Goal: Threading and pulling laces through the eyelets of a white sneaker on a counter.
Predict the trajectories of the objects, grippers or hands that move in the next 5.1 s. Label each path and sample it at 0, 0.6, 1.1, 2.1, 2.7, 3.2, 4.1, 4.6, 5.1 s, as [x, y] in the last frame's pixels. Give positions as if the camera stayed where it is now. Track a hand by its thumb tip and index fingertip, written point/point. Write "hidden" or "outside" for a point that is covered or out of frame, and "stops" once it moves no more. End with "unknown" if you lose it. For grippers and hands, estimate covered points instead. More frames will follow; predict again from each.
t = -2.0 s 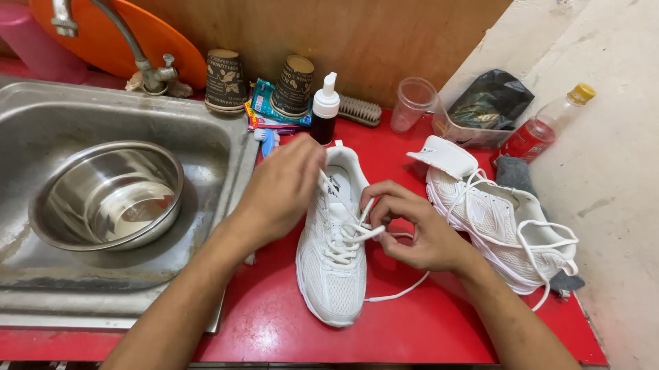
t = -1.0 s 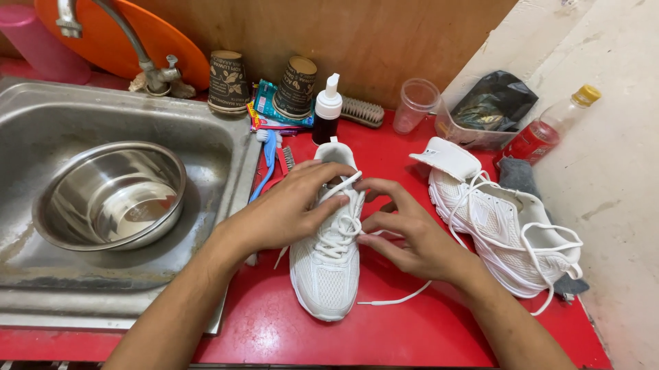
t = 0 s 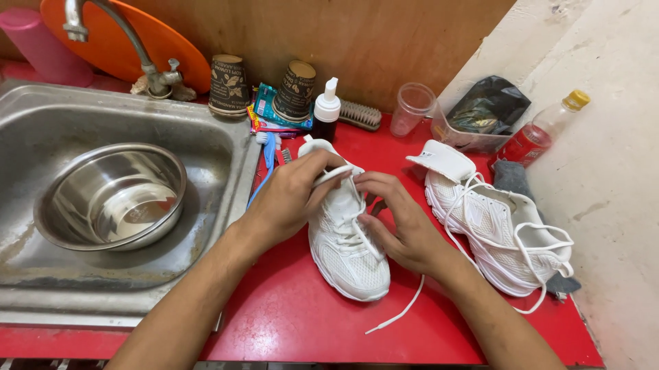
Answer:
white shoelace: [354, 232] [355, 229] [355, 235] [348, 207] [388, 208] [370, 241] [352, 241] [334, 222] [338, 212]
left hand: [347, 174]/[347, 171] [348, 207]/[342, 198] [352, 198]/[344, 205] [360, 219]/[383, 178] [352, 198]/[359, 180] [331, 227]/[355, 216] [343, 245]/[352, 241] [338, 197]/[341, 184] [339, 183]/[344, 175]
right hand: [360, 214]/[354, 182] [365, 219]/[361, 213] [358, 218]/[358, 210] [356, 211]/[355, 206] [499, 146]/[507, 146] [397, 208]/[402, 169] [370, 222]/[360, 216] [346, 235]/[344, 207] [342, 238]/[346, 232]

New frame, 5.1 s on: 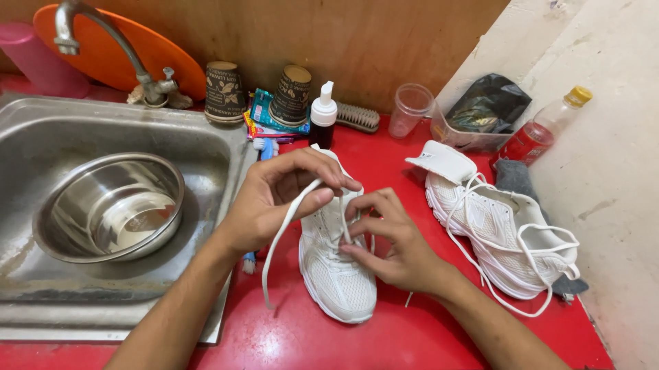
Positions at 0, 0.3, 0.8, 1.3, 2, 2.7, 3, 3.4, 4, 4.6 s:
white shoelace: [335, 221] [367, 217] [354, 228] [386, 222] [375, 216] [382, 224] [382, 220] [379, 235] [371, 234] [363, 246]
left hand: [334, 193]/[340, 183] [318, 151]/[337, 151] [317, 156]/[340, 170] [353, 199]/[358, 197] [371, 228]/[376, 206] [354, 200]/[364, 192] [356, 208]/[361, 201] [345, 202]/[352, 174] [344, 212]/[362, 185] [346, 212]/[362, 182]
right hand: [340, 246]/[344, 240] [413, 211]/[416, 234] [362, 226]/[378, 217] [433, 197]/[435, 216] [373, 216]/[373, 215] [390, 203]/[391, 188] [365, 216]/[360, 211] [359, 232]/[352, 227] [370, 235]/[368, 237] [358, 231]/[357, 231]

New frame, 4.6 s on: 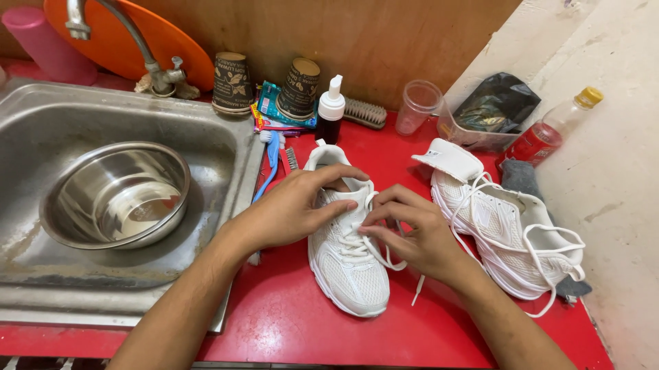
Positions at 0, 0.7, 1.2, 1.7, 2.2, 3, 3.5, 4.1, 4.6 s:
white sneaker: [346, 236] [345, 238] [344, 238] [349, 240] [346, 229] [348, 230] [348, 229] [369, 231] [365, 231]
white shoelace: [368, 241] [354, 240] [353, 242] [369, 234] [363, 237] [356, 232] [355, 230] [371, 230] [371, 229]
left hand: [352, 205]/[369, 176] [353, 203]/[373, 177] [358, 202]/[375, 177] [367, 219]/[374, 217] [352, 207]/[331, 195] [337, 214]/[324, 225] [332, 214]/[330, 214] [342, 224]/[345, 220] [344, 171]/[349, 175]
right hand: [363, 226]/[362, 225] [350, 229]/[345, 229] [349, 230]/[350, 226] [391, 194]/[371, 176] [378, 198]/[372, 192] [373, 202]/[366, 191] [375, 204]/[369, 197] [386, 200]/[383, 201] [384, 200]/[379, 183]

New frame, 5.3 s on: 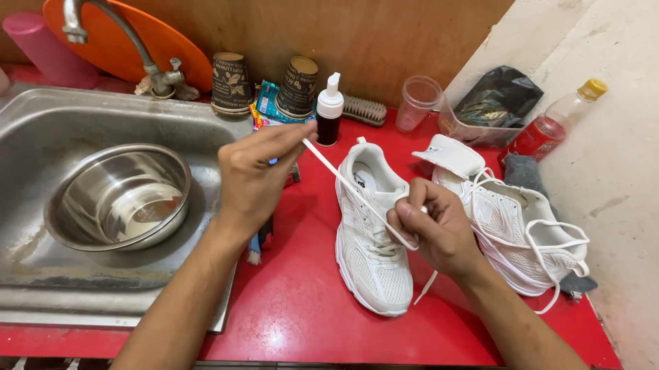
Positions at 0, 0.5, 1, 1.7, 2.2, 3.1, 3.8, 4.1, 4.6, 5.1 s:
white sneaker: [372, 232] [372, 232] [371, 233] [369, 233] [371, 231] [371, 229] [347, 225] [349, 220] [334, 236] [342, 249]
white shoelace: [373, 211] [345, 228] [337, 239] [346, 241] [360, 235] [390, 210] [370, 201] [380, 198] [354, 209] [359, 239]
left hand: [309, 137]/[317, 124] [300, 130]/[309, 113] [351, 225]/[352, 214] [344, 224]/[346, 223] [352, 233]/[351, 226] [347, 230]/[355, 225] [329, 217]/[333, 206] [335, 189]/[353, 162] [346, 186]/[363, 161] [342, 248]/[337, 241]
right hand: [400, 205]/[415, 220] [389, 320]/[357, 287] [371, 223]/[368, 215] [365, 222]/[359, 212] [392, 191]/[389, 189] [491, 130]/[482, 158] [407, 173]/[402, 192] [415, 166]/[406, 190] [392, 196]/[393, 215] [359, 227]/[361, 217]

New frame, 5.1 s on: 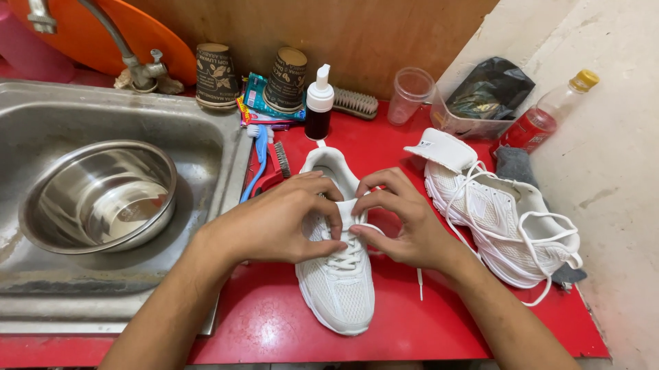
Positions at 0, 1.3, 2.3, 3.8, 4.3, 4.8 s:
white sneaker: [335, 247] [352, 239] [347, 241] stops
white shoelace: [352, 236] [363, 237] [359, 235] [403, 198] [424, 182] [424, 217]
left hand: [335, 246]/[329, 239] [343, 227]/[344, 224] [330, 225]/[350, 195] [355, 212]/[362, 208] [364, 217]/[361, 210] [367, 249]/[362, 242]
right hand: [352, 224]/[354, 214] [365, 210]/[378, 208] [367, 202]/[375, 207] [488, 126]/[483, 114] [533, 119]/[540, 115] [498, 125]/[498, 112]

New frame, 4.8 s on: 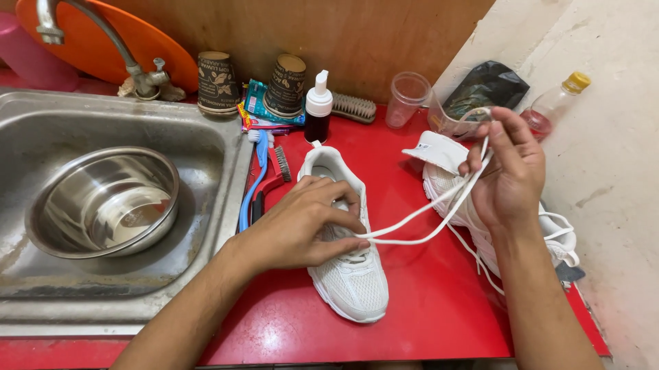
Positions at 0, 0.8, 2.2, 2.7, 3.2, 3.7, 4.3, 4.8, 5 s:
white shoelace: [422, 218] [391, 223] [369, 231] [370, 231] [366, 233] [353, 215] [359, 223] stops
left hand: [366, 249]/[362, 242] [345, 195]/[357, 185] [347, 199]/[350, 199] [359, 216]/[365, 205] [352, 203]/[354, 196] [240, 118]/[243, 110] [348, 214]/[355, 193] [348, 210]/[353, 196] [344, 206]/[349, 198]
right hand: [492, 126]/[493, 114] [427, 178]/[419, 171] [382, 197]/[360, 189] [376, 208]/[356, 189] [367, 225]/[358, 194] [369, 216]/[368, 210] [370, 203]/[374, 211] [380, 206]/[377, 217] [372, 215]/[359, 197]

